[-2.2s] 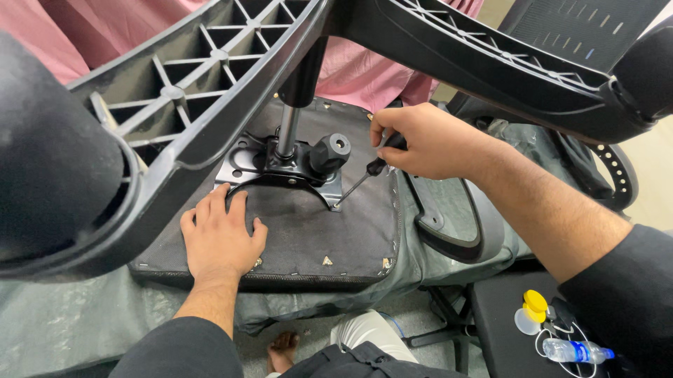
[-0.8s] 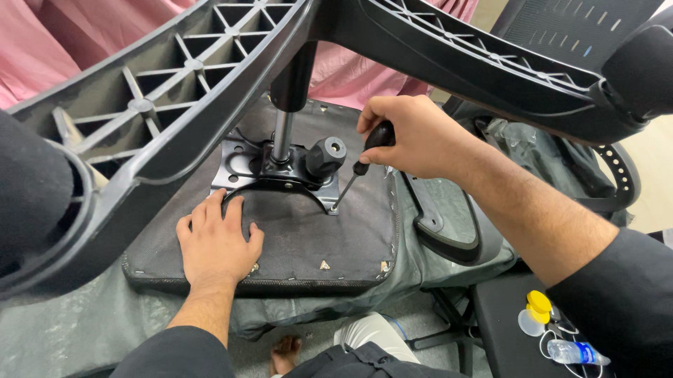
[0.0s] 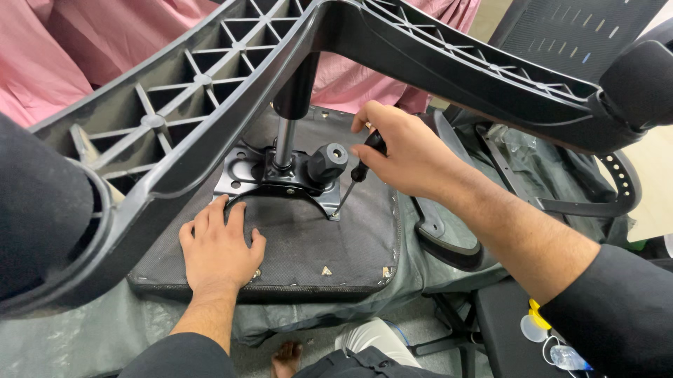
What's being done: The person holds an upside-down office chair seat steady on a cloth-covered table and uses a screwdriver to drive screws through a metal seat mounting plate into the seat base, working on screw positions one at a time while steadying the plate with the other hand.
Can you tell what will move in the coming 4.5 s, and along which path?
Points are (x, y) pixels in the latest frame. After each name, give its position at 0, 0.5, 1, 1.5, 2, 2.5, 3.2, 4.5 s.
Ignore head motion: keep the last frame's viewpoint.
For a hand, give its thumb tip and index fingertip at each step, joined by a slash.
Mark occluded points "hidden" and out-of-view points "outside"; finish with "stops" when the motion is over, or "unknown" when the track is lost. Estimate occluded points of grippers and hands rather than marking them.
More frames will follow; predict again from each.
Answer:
black-handled screwdriver: (360, 171) (355, 171) (349, 183) (355, 188) (363, 176) (372, 177) (366, 177) (375, 162)
left hand: (255, 234)/(239, 204) (254, 235)/(237, 205) (255, 235)/(237, 207) (256, 235)/(239, 207) (255, 236)/(239, 206) (255, 235)/(239, 206) (255, 234)/(237, 205) (256, 228)/(232, 191)
right hand: (350, 149)/(357, 130) (357, 149)/(357, 130) (343, 156)/(340, 149) (359, 167)/(364, 158) (370, 153)/(370, 132) (388, 144)/(386, 136) (368, 155)/(369, 141) (365, 149)/(372, 132)

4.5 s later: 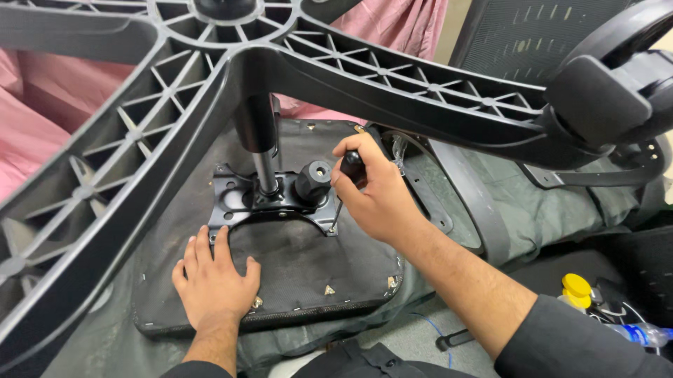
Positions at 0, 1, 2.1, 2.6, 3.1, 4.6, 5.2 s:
black-handled screwdriver: (346, 187) (341, 196) (346, 195) (342, 203) (350, 204) (345, 189) (329, 202)
right hand: (333, 175)/(338, 156) (336, 181)/(341, 159) (338, 171)/(343, 164) (335, 184)/(337, 176) (347, 186)/(352, 178) (355, 147)/(353, 147) (315, 180)/(340, 169)

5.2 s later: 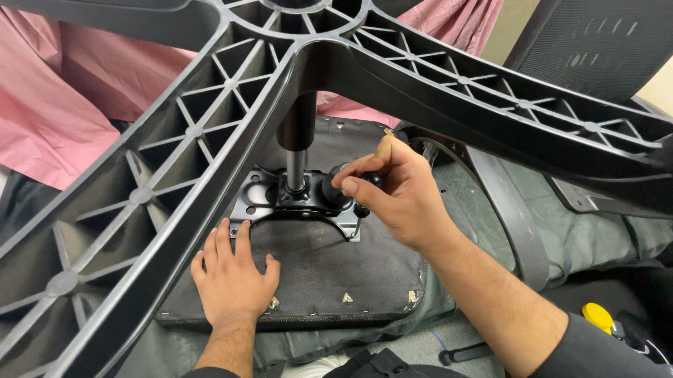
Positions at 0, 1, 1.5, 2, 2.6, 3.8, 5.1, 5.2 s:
black-handled screwdriver: (362, 208) (383, 201) (388, 194) (379, 202) (383, 196) (381, 193) stops
right hand: (349, 183)/(378, 174) (393, 166)/(390, 156) (396, 144)/(400, 148) (382, 173)/(406, 163) (379, 155)/(379, 171) (385, 143)/(375, 158) (386, 133)/(386, 158) (385, 134)/(388, 159)

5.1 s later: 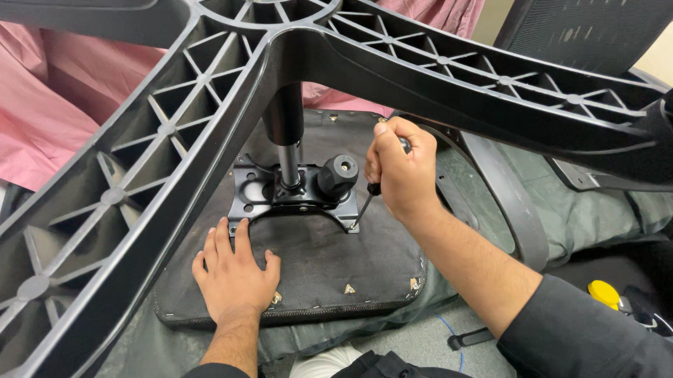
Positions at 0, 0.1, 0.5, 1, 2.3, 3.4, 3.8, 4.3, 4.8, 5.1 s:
right hand: (379, 129)/(381, 154) (378, 130)/(383, 155) (352, 143)/(362, 163) (362, 144)/(376, 165) (362, 148)/(369, 167) (367, 142)/(374, 155) (359, 148)/(362, 160) (367, 135)/(374, 147) (385, 120)/(391, 139) (341, 149)/(352, 167)

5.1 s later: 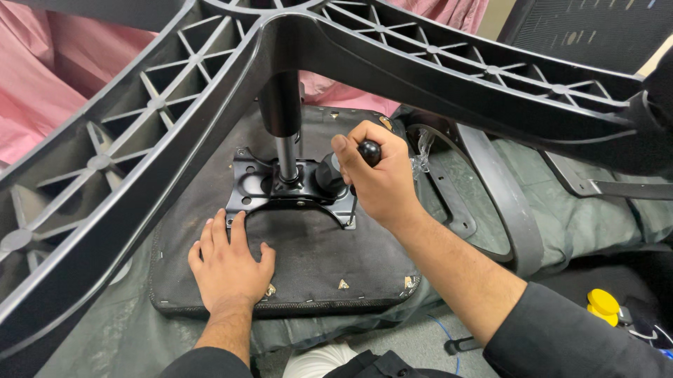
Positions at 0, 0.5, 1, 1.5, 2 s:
right hand: (337, 141)/(349, 160) (367, 117)/(365, 138) (334, 133)/(342, 156) (344, 131)/(352, 151) (364, 136)/(369, 148)

